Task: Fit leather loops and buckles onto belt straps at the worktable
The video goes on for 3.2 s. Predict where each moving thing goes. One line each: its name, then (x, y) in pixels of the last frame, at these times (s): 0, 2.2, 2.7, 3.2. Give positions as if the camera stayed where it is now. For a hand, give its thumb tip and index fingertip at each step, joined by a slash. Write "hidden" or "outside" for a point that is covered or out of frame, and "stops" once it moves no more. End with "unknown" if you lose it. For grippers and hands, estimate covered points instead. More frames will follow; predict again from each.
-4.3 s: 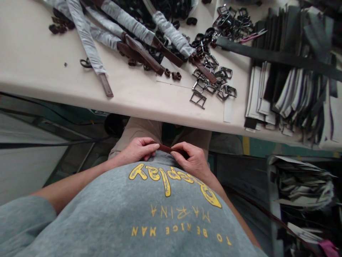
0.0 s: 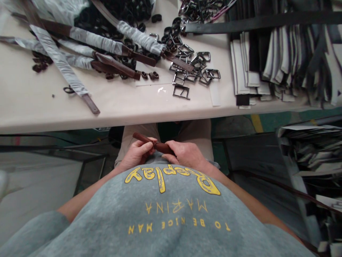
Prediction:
brown strap with white wrap: (171, 150) outside outside outside
brown strap with white wrap: (58, 59) (58, 59) (54, 66) outside
left hand: (153, 143)/(154, 141) outside (66, 55)/(59, 68) outside/(32, 19)

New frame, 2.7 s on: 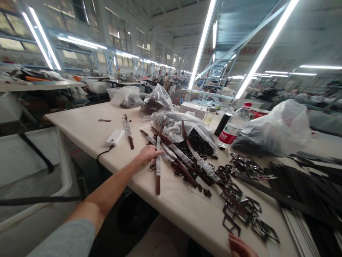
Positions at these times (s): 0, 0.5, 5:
brown strap with white wrap: (159, 157) (177, 156) outside
left hand: (163, 152)/(156, 154) (180, 154)/(176, 155) (162, 247)/(167, 245)

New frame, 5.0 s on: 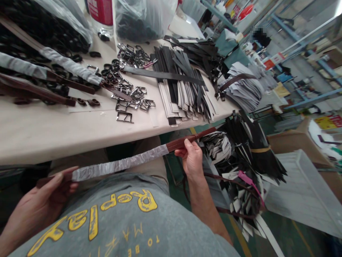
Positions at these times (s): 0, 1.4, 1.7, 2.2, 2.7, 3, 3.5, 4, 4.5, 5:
brown strap with white wrap: (124, 164) (126, 171) (129, 170) (124, 171) (130, 168) (123, 169) (130, 163) (118, 163) (111, 170) (111, 167)
left hand: (69, 177)/(75, 171) (89, 159)/(91, 167) (86, 155)/(86, 164) (84, 163)/(83, 165) (77, 162)/(76, 157) (90, 162)/(87, 164) (107, 159)/(109, 152) (110, 162)/(111, 152) (100, 175)/(106, 166) (101, 169)/(106, 163)
right hand: (186, 138)/(185, 141) (126, 175)/(135, 182) (129, 175)/(138, 181) (95, 177)/(106, 180) (121, 170)/(124, 173) (112, 170)/(113, 174) (103, 166)/(105, 165) (113, 164)/(113, 162) (110, 170)/(110, 172) (111, 167)/(113, 169)

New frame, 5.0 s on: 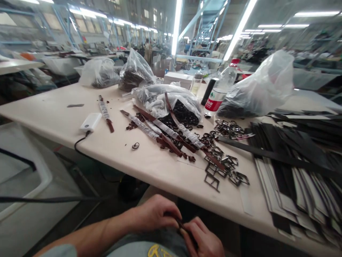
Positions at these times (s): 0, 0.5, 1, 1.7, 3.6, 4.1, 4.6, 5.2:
brown strap with white wrap: (185, 230) (201, 237) (218, 227) (211, 219) (198, 214) (195, 220) (191, 227) (189, 233)
small brown leather loop: (185, 156) (185, 156) (197, 151) (195, 190) (193, 203) (191, 212) (189, 221) (186, 222)
left hand: (177, 224)/(182, 221) (184, 155)/(184, 157) (192, 156)/(194, 153) (196, 193)/(192, 191) (195, 203)/(196, 210) (191, 225)/(191, 214) (188, 228)/(186, 219) (187, 227)/(184, 219)
right hand: (186, 230)/(183, 233) (195, 228)/(193, 234) (211, 217)/(209, 223) (208, 208)/(202, 207) (201, 215)/(194, 213) unknown

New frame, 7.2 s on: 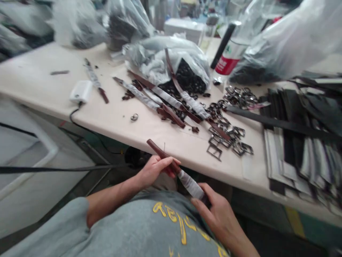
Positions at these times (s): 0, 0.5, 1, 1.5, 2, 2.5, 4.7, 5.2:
brown strap with white wrap: (191, 186) (156, 139) (73, 56) (88, 61) stops
brown strap with white wrap: (153, 97) (153, 97) (153, 97) (163, 97) (145, 27) (177, 50) (205, 195) (203, 199)
left hand: (171, 157)/(177, 163) (177, 159)/(186, 155) (96, 50)/(73, 33) (163, 109)/(171, 108) (162, 25)/(153, 24) unknown

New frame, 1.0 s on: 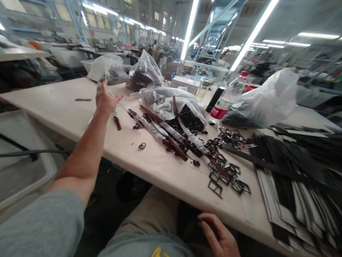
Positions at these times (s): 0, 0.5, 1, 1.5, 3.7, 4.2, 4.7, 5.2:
brown strap with white wrap: (111, 99) (122, 103) stops
brown strap with white wrap: (161, 131) (170, 130) (168, 92) (195, 118) (211, 240) (209, 244) (206, 240) (210, 236)
left hand: (127, 95)/(113, 83) (169, 141)/(175, 140) (180, 95)/(174, 92) (155, 58)/(148, 51) (170, 198)/(174, 198) unknown
right hand: (203, 223)/(199, 219) (205, 231)/(201, 231) (209, 228)/(205, 228) (221, 222)/(224, 188) outside outside outside outside

